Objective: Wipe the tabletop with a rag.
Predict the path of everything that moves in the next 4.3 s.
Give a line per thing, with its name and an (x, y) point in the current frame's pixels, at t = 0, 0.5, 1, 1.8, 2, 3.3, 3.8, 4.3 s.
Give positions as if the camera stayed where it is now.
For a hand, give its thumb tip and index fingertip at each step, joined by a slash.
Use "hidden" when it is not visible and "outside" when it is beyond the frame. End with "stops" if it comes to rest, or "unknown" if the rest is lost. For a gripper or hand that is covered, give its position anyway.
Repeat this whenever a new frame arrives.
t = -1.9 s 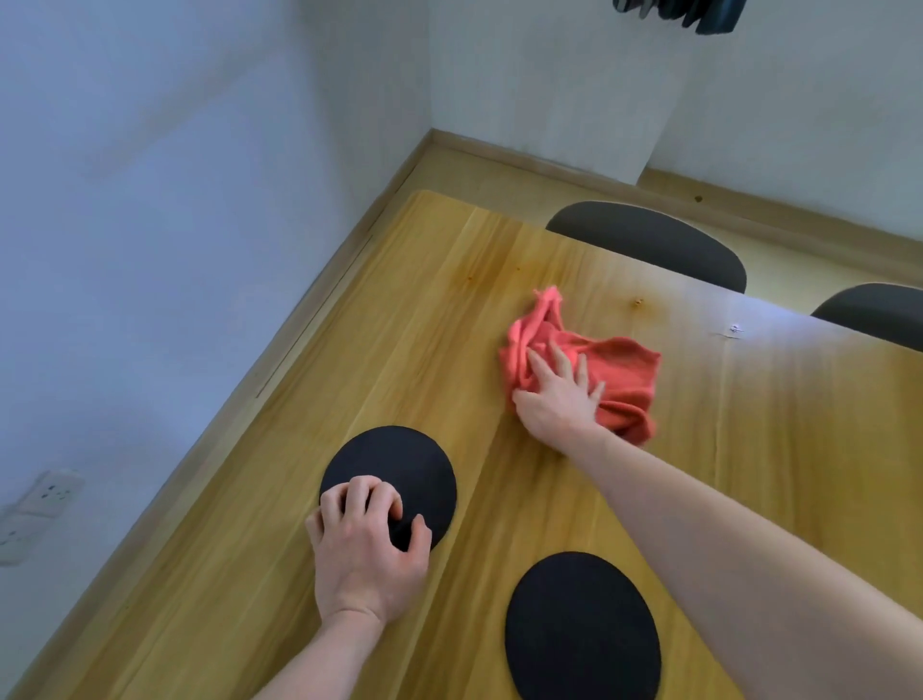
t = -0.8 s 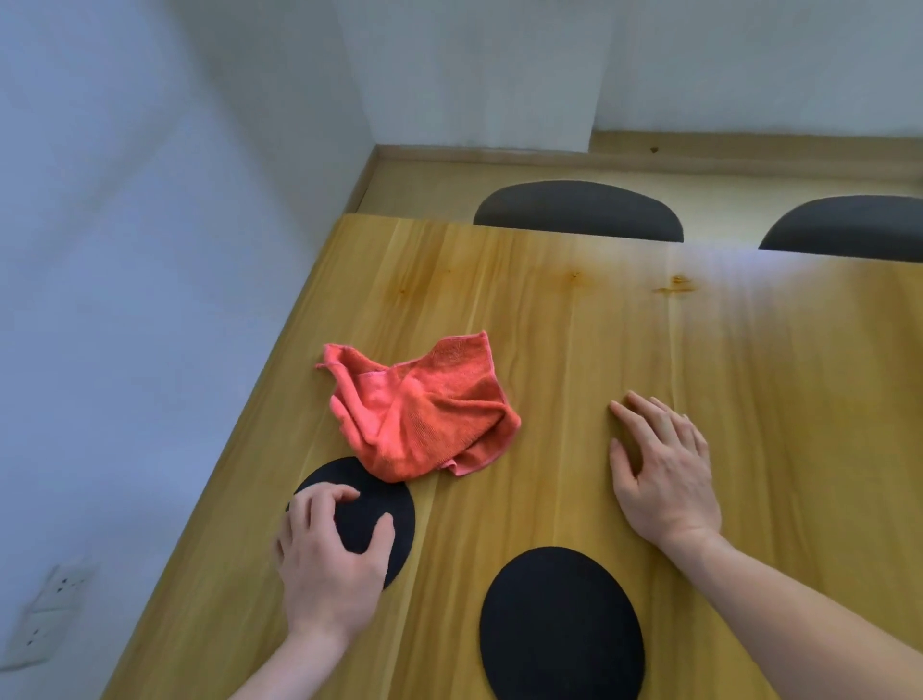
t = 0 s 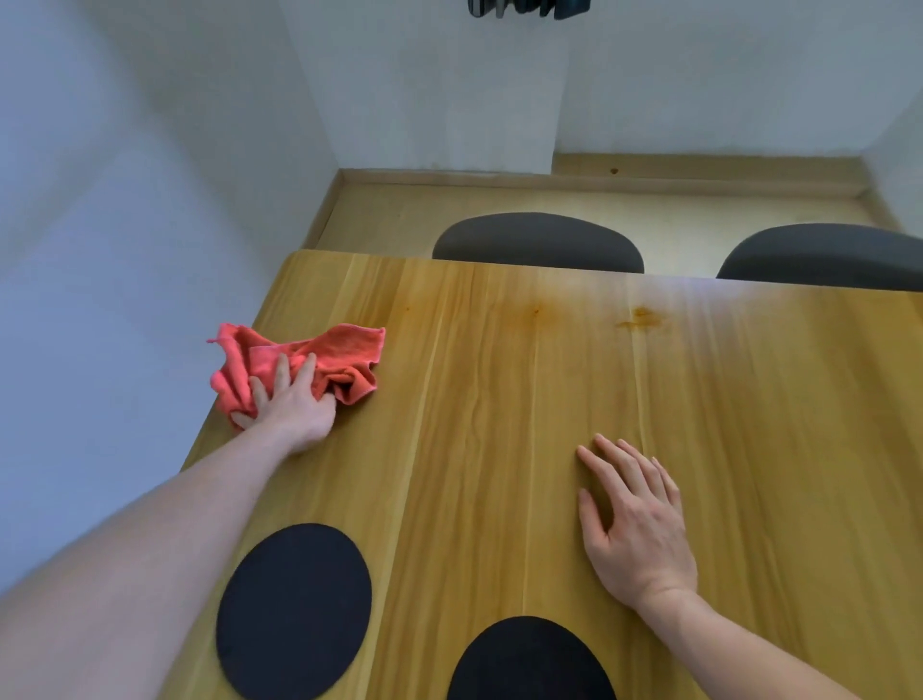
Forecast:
red rag: (293, 368) (285, 357) (385, 359) (498, 373) (497, 375) outside outside outside
left hand: (327, 394)/(310, 354) (338, 374)/(307, 341) (446, 383)/(419, 342) (551, 419)/(534, 362) (549, 419)/(534, 362) outside unknown
right hand: (585, 495)/(585, 453) (584, 492)/(583, 450) (585, 494)/(582, 453) (908, 537)/(898, 495) (909, 542)/(904, 498) outside/(921, 499) (750, 643)/(750, 593) outside/(917, 500)

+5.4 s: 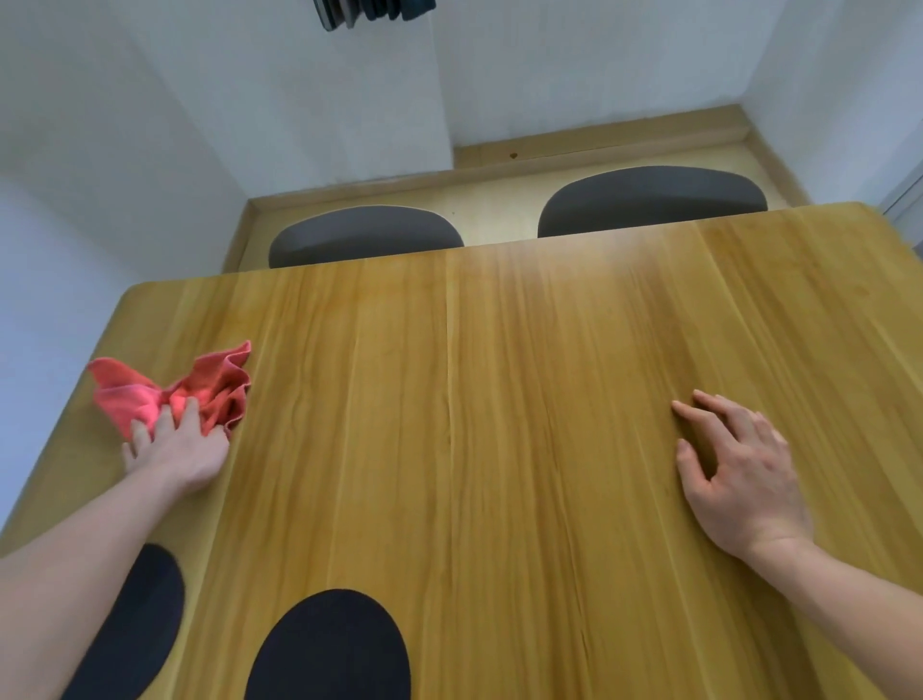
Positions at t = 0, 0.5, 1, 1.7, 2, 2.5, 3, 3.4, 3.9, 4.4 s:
red rag: (177, 395) (439, 355) (678, 329) (724, 332) (724, 332) (735, 330) outside (909, 303) (718, 275) (862, 271)
left hand: (215, 427)/(186, 398) (527, 387)/(498, 344) (879, 348)/(769, 342) (608, 431)/(589, 381) stops
right hand: (683, 445)/(681, 410) (684, 446)/(680, 411) (688, 443)/(703, 402) (689, 446)/(699, 424) (687, 450)/(688, 421) (695, 375)/(688, 328) (883, 331)/(900, 298) (850, 286)/(877, 262) (640, 292)/(648, 257) (790, 279)/(810, 252)

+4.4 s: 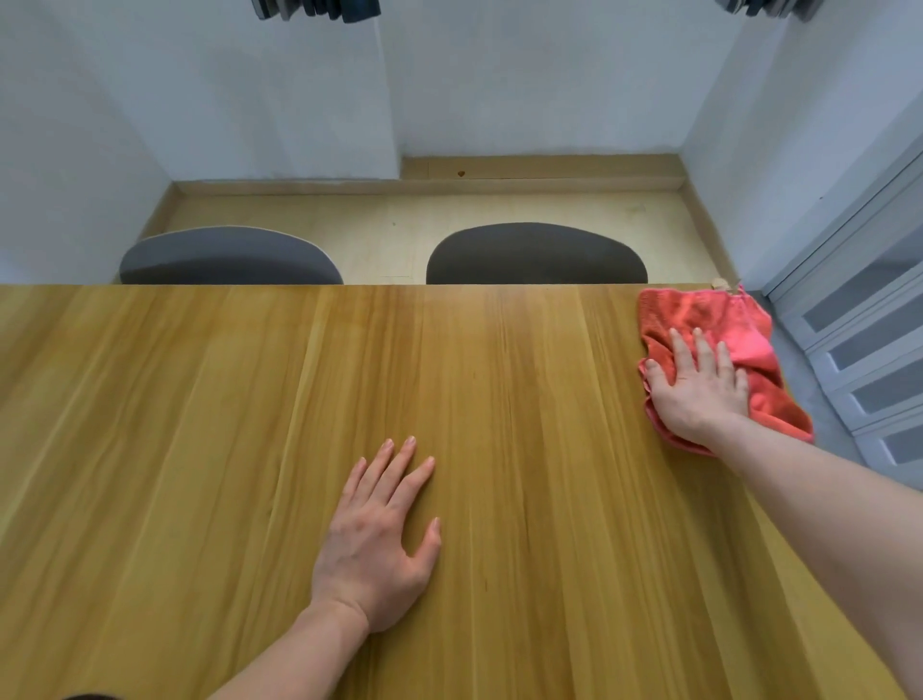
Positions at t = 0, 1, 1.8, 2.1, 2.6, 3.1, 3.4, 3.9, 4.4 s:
red rag: (714, 361) (625, 363) (523, 370) (516, 369) (383, 346) (234, 330) (154, 331) (80, 336) (181, 328)
left hand: (439, 517)/(432, 454) (440, 516)/(433, 453) (430, 520)/(428, 456) (212, 483)/(226, 439) outside outside outside outside outside
right hand: (650, 360)/(675, 333) (541, 363)/(570, 328) (444, 373)/(476, 334) (441, 369)/(474, 334) (312, 347)/(353, 314) (156, 345)/(198, 303) (72, 351)/(109, 303) (20, 361)/(32, 322) (133, 342)/(153, 306)

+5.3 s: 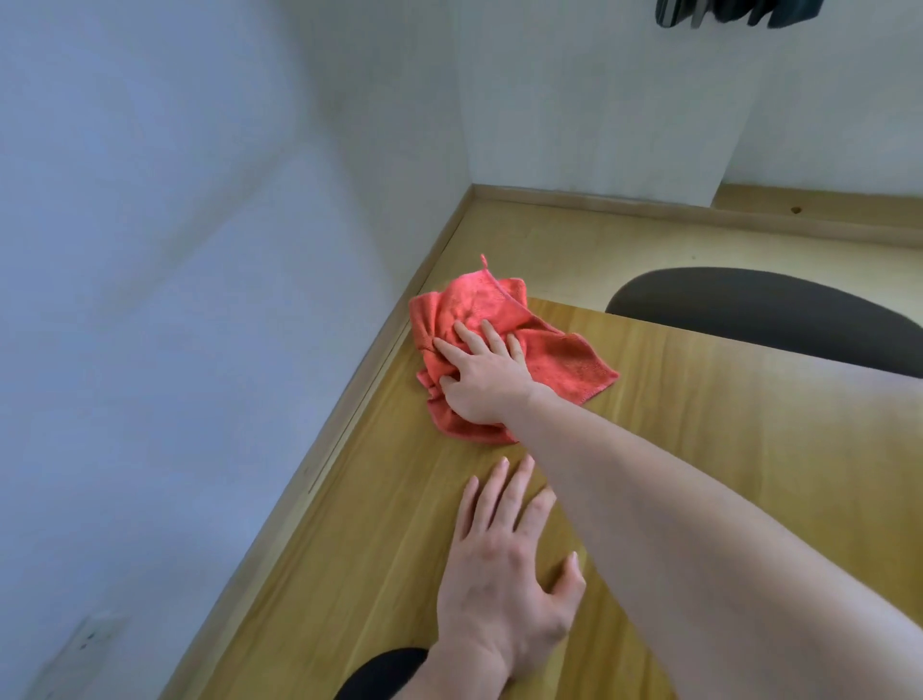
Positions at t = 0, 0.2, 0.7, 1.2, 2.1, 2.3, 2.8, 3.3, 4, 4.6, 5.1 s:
red rag: (493, 349) (542, 368) (804, 443) (812, 446) (651, 420) (746, 448) outside (864, 482) (588, 417) (853, 528) outside
left hand: (578, 557)/(554, 474) (581, 554)/(562, 474) (579, 548)/(560, 473) (577, 546)/(557, 469) (578, 553)/(560, 472) (578, 550)/(560, 475) (580, 551)/(559, 477) (579, 547)/(559, 472) (579, 547)/(552, 473) (582, 556)/(561, 480) (597, 549)/(563, 487)
right hand: (444, 371)/(437, 333) (495, 395)/(488, 354) (738, 456)/(728, 403) (725, 442)/(739, 393) (587, 449)/(588, 395) (677, 471)/(676, 414) outside (756, 467)/(776, 414) (542, 455)/(518, 417) (778, 552)/(761, 485) outside

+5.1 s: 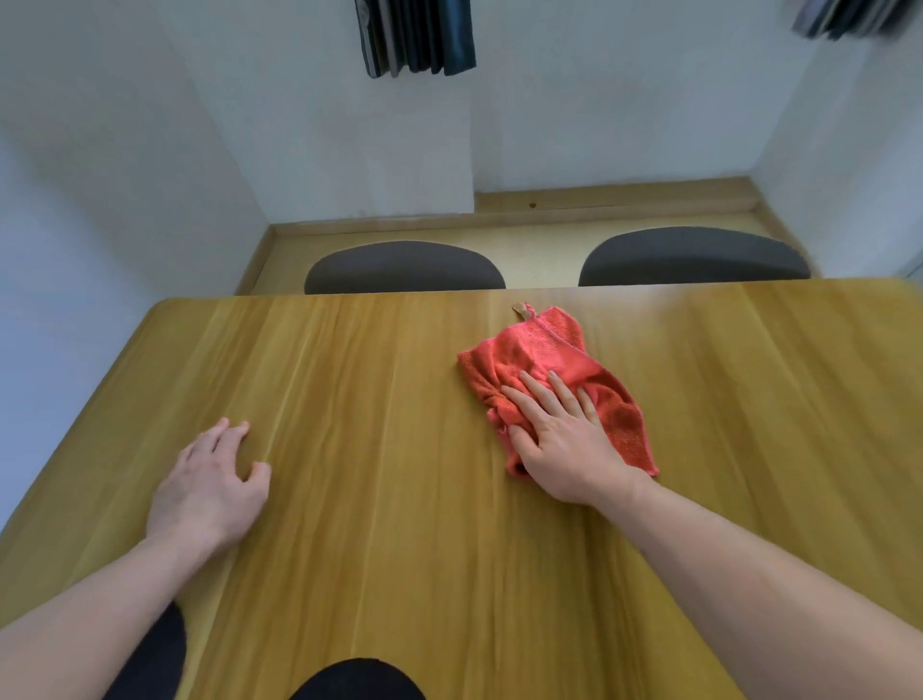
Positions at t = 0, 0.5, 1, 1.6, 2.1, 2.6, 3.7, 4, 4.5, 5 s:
red rag: (554, 393) (816, 398) outside (880, 528) (663, 510) (407, 484) (132, 484) (139, 491) (311, 494) (397, 521)
left hand: (259, 457)/(242, 424) (634, 556)/(586, 436) (633, 559)/(588, 428) (627, 559)/(582, 432) (387, 580)/(378, 515) (154, 681)/(144, 602) (159, 691)/(150, 610) (160, 690)/(152, 617) (157, 689)/(155, 624) (156, 691)/(158, 625)
right hand: (513, 419)/(506, 379) (760, 419)/(756, 377) (912, 465)/outside (756, 532)/(803, 479) (558, 540)/(611, 475) (317, 533)/(366, 458) (30, 576)/(80, 485) (64, 577)/(84, 504) (258, 568)/(270, 495) (313, 578)/(352, 493)

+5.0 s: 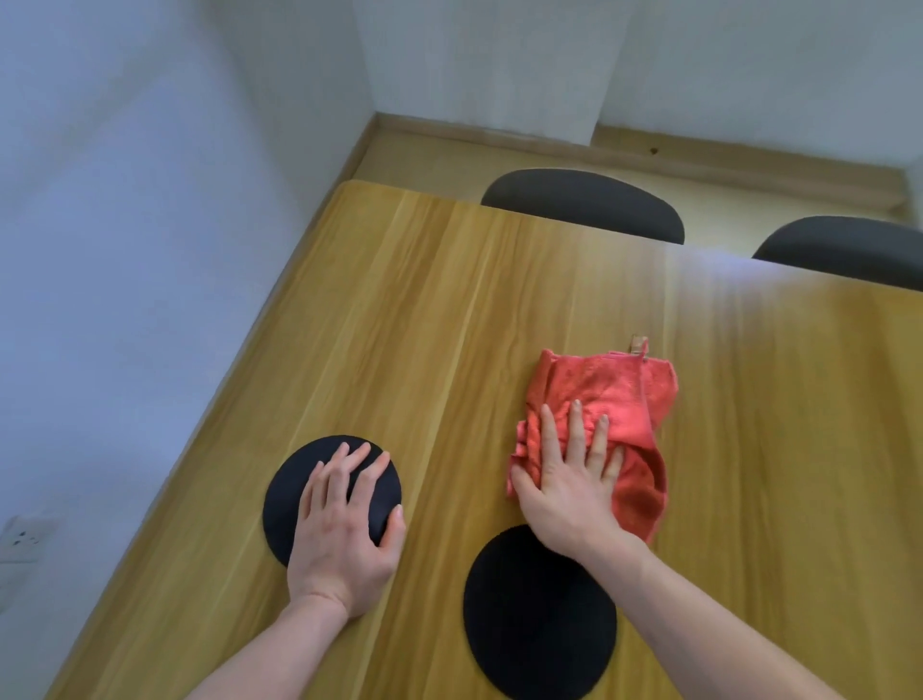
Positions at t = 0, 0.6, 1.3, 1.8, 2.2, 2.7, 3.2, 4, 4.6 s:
red rag: (596, 433) (595, 453) outside outside outside outside outside outside outside
left hand: (396, 508)/(385, 461) (401, 509)/(386, 461) (442, 531)/(423, 477) outside/(547, 609) outside/(551, 611) outside/(555, 611) outside/(554, 619) outside/(536, 604) outside
right hand: (516, 459)/(551, 400) (534, 487)/(549, 429) (835, 608)/(854, 543) outside outside outside outside outside outside

